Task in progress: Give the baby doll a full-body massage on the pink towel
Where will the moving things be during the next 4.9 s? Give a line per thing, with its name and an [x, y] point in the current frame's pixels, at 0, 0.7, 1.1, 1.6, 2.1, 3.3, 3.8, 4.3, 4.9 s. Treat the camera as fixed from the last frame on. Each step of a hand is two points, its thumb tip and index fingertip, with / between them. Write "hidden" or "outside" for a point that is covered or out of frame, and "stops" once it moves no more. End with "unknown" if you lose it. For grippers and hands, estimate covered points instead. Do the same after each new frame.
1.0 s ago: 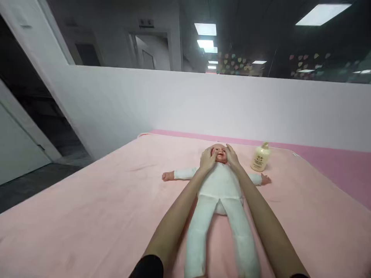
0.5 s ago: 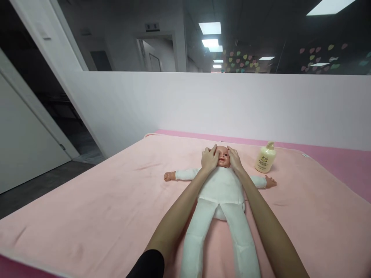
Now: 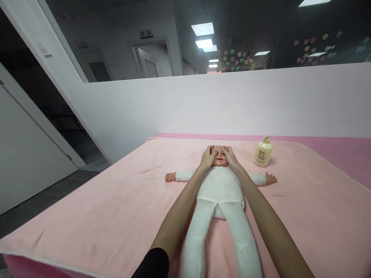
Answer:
right hand: [222, 149]/[222, 146] [221, 151]/[222, 145] [223, 150]/[222, 145] [226, 153]/[222, 145] [226, 149]/[222, 146] [227, 154]/[223, 147] [227, 154]/[223, 147] [224, 151]/[223, 148] [228, 155]/[223, 147]

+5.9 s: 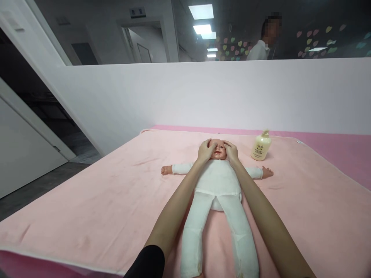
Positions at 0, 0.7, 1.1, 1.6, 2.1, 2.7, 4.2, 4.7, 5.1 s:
left hand: [215, 143]/[212, 139] [210, 143]/[212, 139] [206, 147]/[210, 139] [216, 155]/[209, 137] [218, 156]/[212, 139] [212, 155]/[211, 140] [215, 156]/[212, 141] [208, 153]/[211, 142] [215, 153]/[212, 141]
right hand: [225, 145]/[221, 141] [226, 148]/[221, 141] [226, 143]/[223, 140] [219, 155]/[228, 137] [218, 156]/[224, 139] [224, 155]/[222, 143] [219, 158]/[224, 140] [224, 155]/[222, 142] [221, 152]/[224, 140]

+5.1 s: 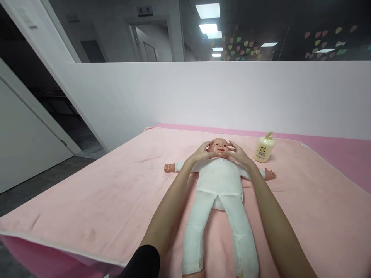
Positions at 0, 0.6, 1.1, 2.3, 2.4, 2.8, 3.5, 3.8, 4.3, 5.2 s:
left hand: [218, 153]/[215, 141] [217, 155]/[216, 141] [214, 151]/[214, 141] [212, 152]/[214, 143] [213, 153]/[216, 144] [184, 123]/[188, 120] [210, 167]/[214, 167] [246, 130]/[252, 130] [253, 127]/[258, 130] [206, 164]/[208, 159]
right hand: [224, 152]/[227, 140] [222, 157]/[225, 140] [227, 154]/[226, 142] [228, 154]/[225, 143] [228, 152]/[225, 144] [274, 120]/[265, 115] [267, 155]/[262, 152] [271, 131]/[265, 127] [267, 137]/[262, 129] [218, 185]/[207, 180]

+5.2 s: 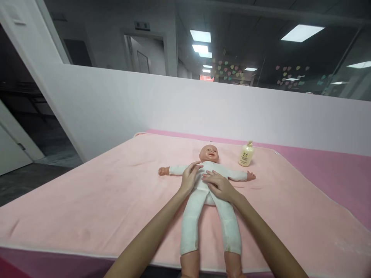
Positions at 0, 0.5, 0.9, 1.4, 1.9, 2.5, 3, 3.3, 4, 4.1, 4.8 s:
left hand: [199, 167]/[201, 163] [200, 171]/[202, 167] [211, 180]/[217, 173] [214, 181]/[212, 170] [197, 179]/[198, 172] [198, 180]/[199, 172] [215, 186]/[221, 180] [201, 179]/[198, 173] [198, 180]/[198, 173] [199, 181]/[198, 173] [217, 194]/[224, 193]
right hand: [209, 185]/[200, 181] [204, 184]/[203, 172] [220, 178]/[224, 174] [221, 180]/[221, 172] [206, 191]/[196, 189] [215, 180]/[222, 173] [223, 180]/[224, 175] [222, 181]/[226, 176] [206, 183]/[205, 174] [208, 181]/[211, 171] [221, 181]/[225, 176]

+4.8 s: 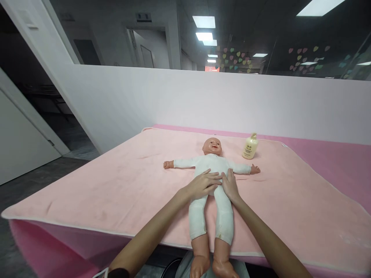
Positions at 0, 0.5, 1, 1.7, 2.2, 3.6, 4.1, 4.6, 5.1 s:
left hand: [217, 184]/[225, 183] [205, 172]/[201, 164] [199, 173]/[201, 165] [217, 182]/[225, 182] [209, 172]/[203, 167] [199, 169]/[201, 165] [195, 170]/[201, 166] [215, 169]/[220, 158] [201, 163]/[198, 158]
right hand: [223, 172]/[227, 167] [224, 173]/[229, 166] [206, 174]/[203, 166] [223, 173]/[226, 167] [223, 173]/[225, 167] [224, 173]/[224, 167] [227, 173]/[225, 167] [217, 164]/[212, 153] [229, 166]/[232, 160]

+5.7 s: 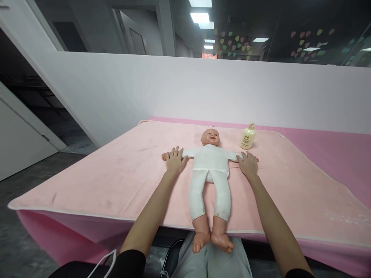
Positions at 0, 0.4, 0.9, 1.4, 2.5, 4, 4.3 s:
left hand: [187, 156]/[183, 150] [185, 155]/[182, 149] [175, 153]/[168, 149] [165, 154]/[161, 152] [203, 219]/[208, 201] [188, 155]/[187, 149] [178, 153]/[177, 150]
right hand: [238, 156]/[241, 153] [244, 155]/[247, 152] [253, 155]/[252, 155] [258, 158]/[257, 157] [220, 213]/[218, 194] [230, 155]/[230, 152] [242, 156]/[243, 153]

